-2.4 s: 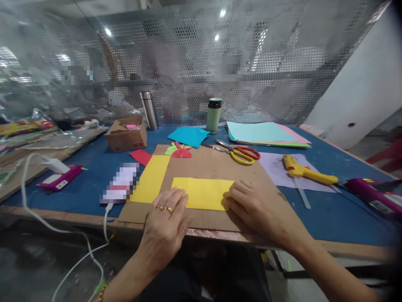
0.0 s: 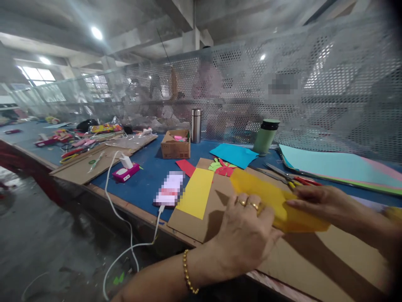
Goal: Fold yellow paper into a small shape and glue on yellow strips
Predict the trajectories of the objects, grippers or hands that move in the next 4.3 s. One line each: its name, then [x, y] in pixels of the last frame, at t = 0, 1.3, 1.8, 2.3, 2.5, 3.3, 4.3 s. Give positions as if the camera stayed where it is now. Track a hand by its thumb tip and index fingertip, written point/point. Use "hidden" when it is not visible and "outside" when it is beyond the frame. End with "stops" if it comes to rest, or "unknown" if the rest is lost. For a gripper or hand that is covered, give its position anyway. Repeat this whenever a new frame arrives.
creased yellow paper sheet: [276, 202] hidden [284, 200] [283, 202] [280, 206] [286, 233] [282, 240]

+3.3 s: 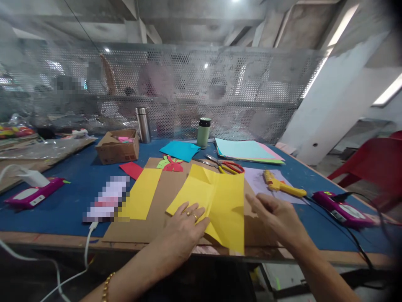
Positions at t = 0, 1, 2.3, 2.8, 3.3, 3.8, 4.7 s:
creased yellow paper sheet: [212, 204] [210, 210] [202, 229] [207, 230] [207, 230] [214, 227] [218, 226]
left hand: [202, 229]/[208, 221] [175, 195]/[179, 180] [184, 191]/[190, 192] [183, 190]/[182, 200] [185, 199]/[188, 201] [188, 201]/[186, 203] [193, 207]/[192, 197]
right hand: [246, 196]/[265, 215] [227, 188]/[227, 180] [197, 208]/[196, 214] [196, 210]/[195, 216] [198, 207]/[195, 212] [210, 192]/[199, 192] [261, 183]/[249, 176]

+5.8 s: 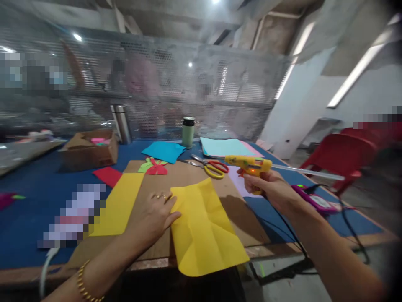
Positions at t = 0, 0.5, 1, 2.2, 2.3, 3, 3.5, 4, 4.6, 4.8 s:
creased yellow paper sheet: [204, 226] [206, 228] [207, 228] [192, 233] [193, 233] [198, 233] [203, 230] [203, 223] stops
yellow hot glue gun: [252, 165] [204, 179] hidden [203, 182] [203, 181] [204, 182] [216, 171] [233, 178] [256, 187] [256, 187]
left hand: [176, 212]/[175, 201] [179, 213]/[176, 201] [176, 212]/[172, 195] [166, 203]/[168, 197] [166, 202]/[168, 196] [177, 204]/[174, 193] [178, 205]/[179, 194] [183, 203]/[182, 192] [182, 204]/[181, 195] [182, 203]/[181, 195]
right hand: [241, 176]/[237, 175] [202, 188]/[201, 191] unknown

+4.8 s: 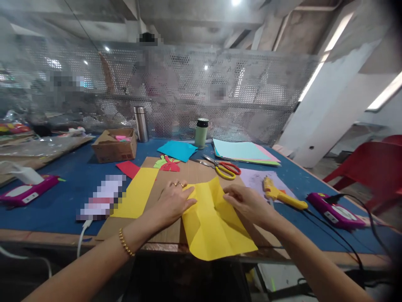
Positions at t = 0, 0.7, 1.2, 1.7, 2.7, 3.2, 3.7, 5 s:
creased yellow paper sheet: [215, 219] [202, 222] [201, 225] [210, 224] stops
yellow hot glue gun: [278, 195] [278, 195] [265, 187] [272, 189] [211, 175] stops
left hand: [194, 199]/[193, 192] [193, 201]/[197, 193] [189, 200]/[202, 198] [189, 199]/[210, 193] stops
right hand: [225, 194]/[223, 199] [201, 194]/[205, 205] [269, 192]/[260, 186] [278, 196]/[277, 197] [216, 184]/[220, 192] [214, 185]/[217, 190] [215, 183]/[216, 187] [216, 183]/[220, 189]

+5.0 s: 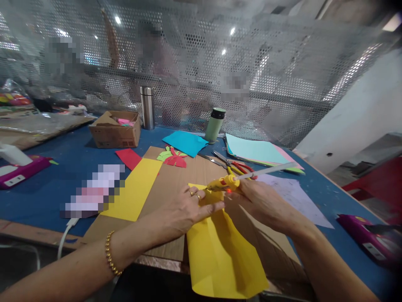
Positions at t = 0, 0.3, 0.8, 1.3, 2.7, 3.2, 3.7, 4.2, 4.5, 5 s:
creased yellow paper sheet: [221, 246] [221, 246] [221, 246] [221, 246] [212, 237] stops
yellow hot glue gun: [227, 183] [228, 183] [227, 183] [227, 183] [307, 200] [306, 215] [302, 217] [326, 233] stops
left hand: [202, 208]/[224, 203] [202, 208]/[224, 204] [202, 208]/[223, 203] [202, 208]/[223, 203] [198, 205]/[208, 203] [198, 206]/[211, 203] [199, 205]/[212, 201] [200, 207]/[211, 203] [195, 202]/[204, 201] [196, 203]/[201, 207]
right hand: [230, 190]/[234, 197] [229, 191]/[231, 196] [230, 190]/[234, 197] [229, 190]/[231, 195] [300, 208]/[310, 223] [317, 226]/[314, 224] [304, 229]/[303, 223] [218, 207]/[208, 206] [212, 204]/[207, 208] [216, 201]/[209, 202]

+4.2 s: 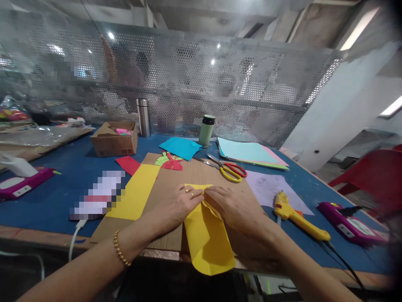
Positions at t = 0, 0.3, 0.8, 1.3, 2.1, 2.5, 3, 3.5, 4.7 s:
creased yellow paper sheet: [207, 230] [207, 231] [206, 230] [207, 231] [206, 225] [208, 213] [195, 210] [187, 217] [200, 234]
left hand: [197, 204]/[206, 199] [191, 200]/[200, 199] [193, 201]/[197, 204] [202, 195]/[211, 192] [196, 208]/[208, 192] [194, 203]/[202, 190] [205, 196]/[207, 200] [200, 197]/[203, 204] [200, 203]/[206, 209]
right hand: [212, 202]/[203, 203] [207, 200]/[202, 204] [210, 197]/[204, 199] [226, 203]/[217, 200] [216, 204]/[201, 194] [214, 199]/[204, 196] [211, 201]/[207, 198] [216, 182]/[214, 186] [226, 236]/[223, 239]

